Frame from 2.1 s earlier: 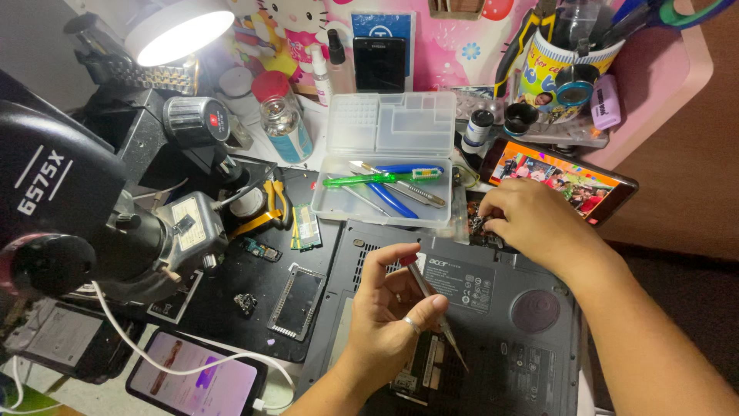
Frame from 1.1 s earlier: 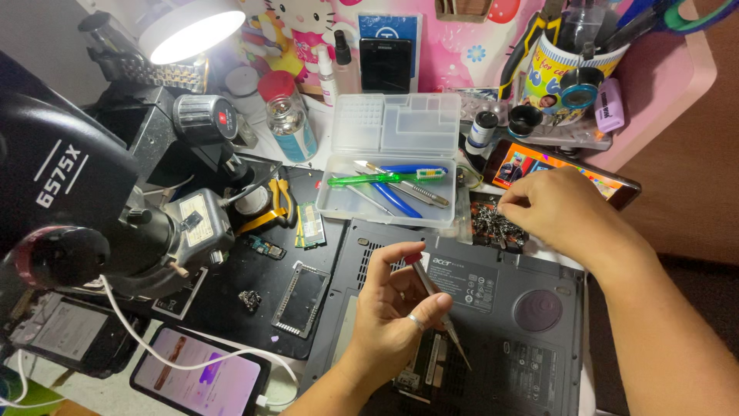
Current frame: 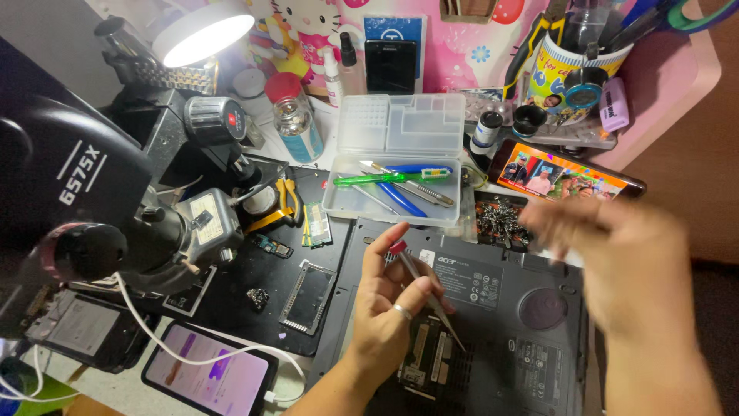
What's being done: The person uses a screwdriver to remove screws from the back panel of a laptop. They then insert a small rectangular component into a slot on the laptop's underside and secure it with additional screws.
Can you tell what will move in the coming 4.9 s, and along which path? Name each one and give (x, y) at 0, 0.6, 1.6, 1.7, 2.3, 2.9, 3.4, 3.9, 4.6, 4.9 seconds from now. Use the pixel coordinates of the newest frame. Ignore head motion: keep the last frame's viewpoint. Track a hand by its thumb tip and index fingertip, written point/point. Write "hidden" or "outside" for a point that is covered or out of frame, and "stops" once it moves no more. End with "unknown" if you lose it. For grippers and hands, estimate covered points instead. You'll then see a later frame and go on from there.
precision screwdriver with red cap: (428, 295) (419, 283) (439, 339) (424, 327) (402, 326) (389, 290) (393, 293) (403, 308) (407, 316) (408, 304)
small black screw: hidden (473, 309) (479, 340) (476, 339) (454, 320) (438, 283) (425, 297) hidden hidden hidden
left hand: (425, 284)/(406, 228) (426, 290)/(410, 239) (465, 341)/(467, 330) (470, 339)/(469, 333) (451, 317)/(447, 314) (434, 290)/(432, 282) (422, 297)/(411, 286) (413, 315)/(407, 308) (414, 322)/(418, 309) (425, 307)/(417, 299)
right hand: (538, 220)/(534, 215) (494, 314)/(486, 296) (490, 343)/(502, 335) (489, 346)/(505, 341) (517, 277)/(528, 265) (535, 302)/(538, 281) (534, 305)/(542, 300) (528, 306)/(533, 303) stops

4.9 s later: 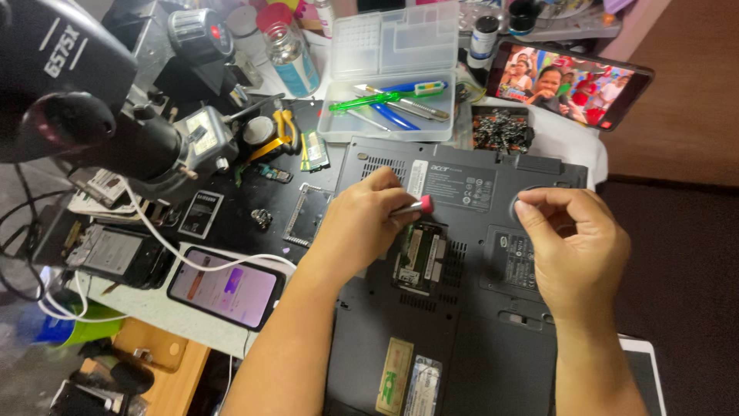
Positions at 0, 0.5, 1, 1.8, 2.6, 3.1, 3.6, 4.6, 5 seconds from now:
precision screwdriver with red cap: (401, 210) (399, 214) (404, 220) (405, 221) (471, 248) (455, 236) (430, 208) hidden hidden
left hand: (417, 212)/(409, 206) (411, 223)/(415, 204) (413, 221)/(421, 202) (408, 224)/(419, 210) (474, 245)/(486, 236) (473, 243)/(478, 228) (462, 215)/(467, 213) unknown
right hand: (519, 203)/(526, 199) (520, 202)/(527, 198) (520, 202)/(524, 199) (519, 203)/(526, 199) (517, 202)/(523, 197) (518, 202)/(524, 197) (476, 233)/(493, 215) (542, 200)/(543, 196) (551, 204)/(557, 206)

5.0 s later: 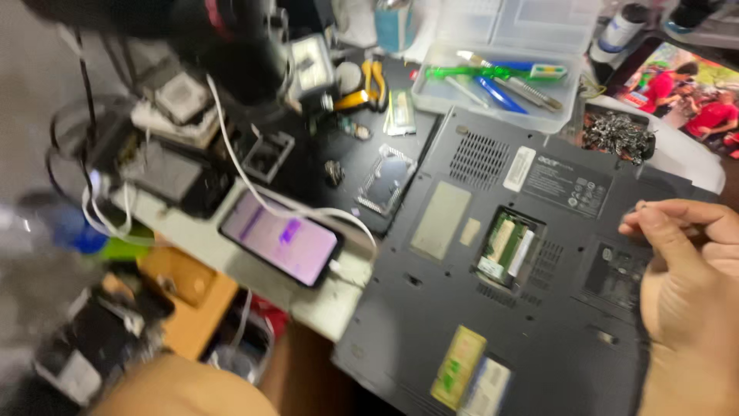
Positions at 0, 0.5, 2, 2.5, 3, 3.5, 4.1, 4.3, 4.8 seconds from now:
precision screwdriver with red cap: hidden hidden hidden (472, 295) (509, 213) (494, 212) (501, 218) (498, 213) (437, 180)
right hand: (657, 226)/(663, 228) (608, 226)/(614, 227) (641, 208)/(629, 207) (641, 267)/(648, 242) (591, 249)/(598, 234) (577, 244)/(584, 235) (576, 245)/(584, 236) (565, 242)/(571, 227) (518, 216)/(523, 202)

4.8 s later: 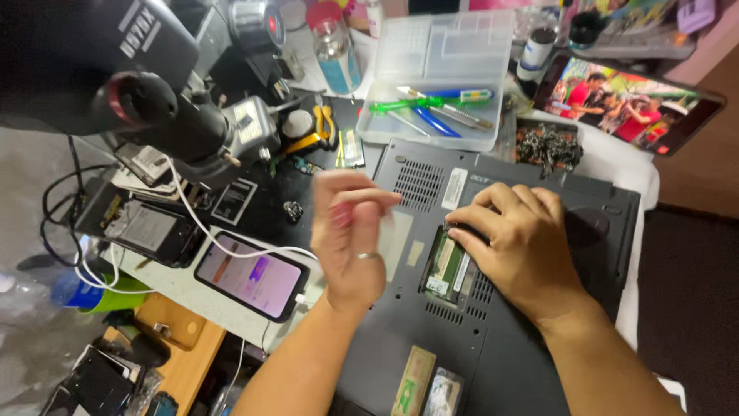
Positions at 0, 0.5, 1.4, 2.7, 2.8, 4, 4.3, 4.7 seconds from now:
precision screwdriver with red cap: (352, 215) (395, 213) (425, 211) (450, 213) (452, 214) (444, 208) (452, 209) (432, 195)
left hand: (379, 202)/(394, 200) (409, 201)/(406, 203) (437, 213)/(416, 190) (443, 222)/(442, 198) (446, 224)/(446, 200) (452, 218)/(444, 187) (461, 218)/(454, 187) (443, 215)/(419, 174)
right hand: (454, 234)/(457, 220) (454, 228)/(458, 220) (472, 224)/(475, 212) (467, 230)/(473, 220) (466, 232)/(472, 219) (468, 231)/(473, 222) (470, 233)/(473, 222) (475, 238)/(479, 224)

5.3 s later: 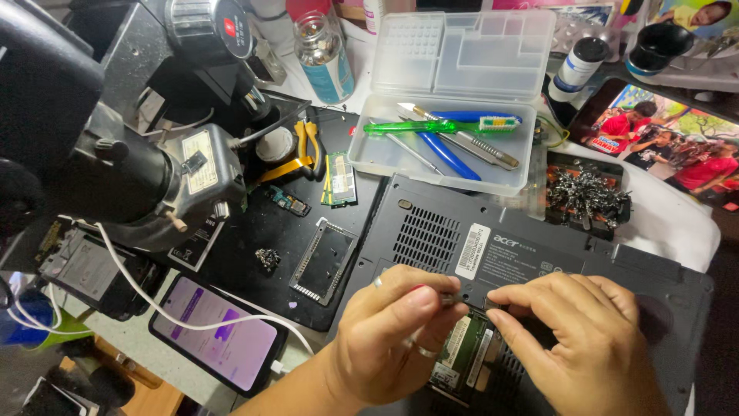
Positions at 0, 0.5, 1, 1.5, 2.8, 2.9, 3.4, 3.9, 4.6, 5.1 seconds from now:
precision screwdriver with red cap: (445, 299) (445, 295) (456, 301) (472, 315) (434, 297) (428, 294) (426, 288) (426, 288) (459, 300) (458, 299)
left hand: (456, 307)/(424, 285) (458, 303)/(428, 284) (463, 309)/(444, 294) (466, 331)/(485, 321) (455, 297)/(414, 284) (452, 296)/(408, 282) (448, 293)/(406, 270) (448, 295)/(406, 272) (470, 303)/(453, 283) (467, 304)/(455, 282)
right hand: (497, 319)/(503, 301) (494, 318)/(500, 298) (492, 321)/(500, 300) (492, 319)/(502, 299) (469, 313)/(476, 303) (472, 308)/(480, 296) (469, 311)/(473, 291) (469, 305)/(475, 296) (495, 298)/(502, 286) (492, 299)/(500, 290)

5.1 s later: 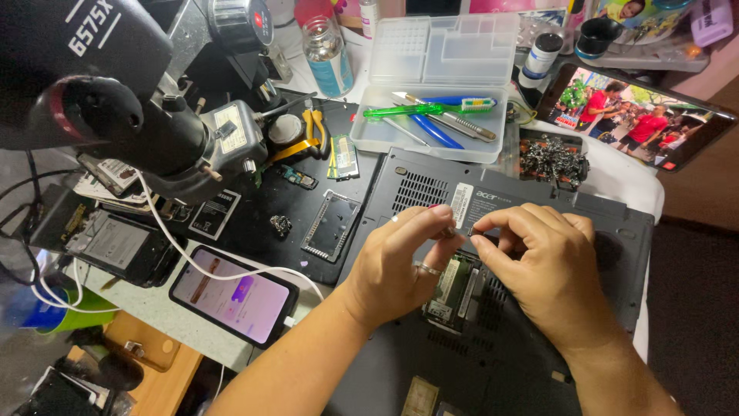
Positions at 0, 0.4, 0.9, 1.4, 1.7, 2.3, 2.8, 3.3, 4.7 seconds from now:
right hand: (477, 243)/(483, 235) (476, 244)/(482, 236) (474, 245)/(482, 236) (474, 245)/(482, 237) (473, 247)/(482, 239) (468, 251)/(474, 243) stops

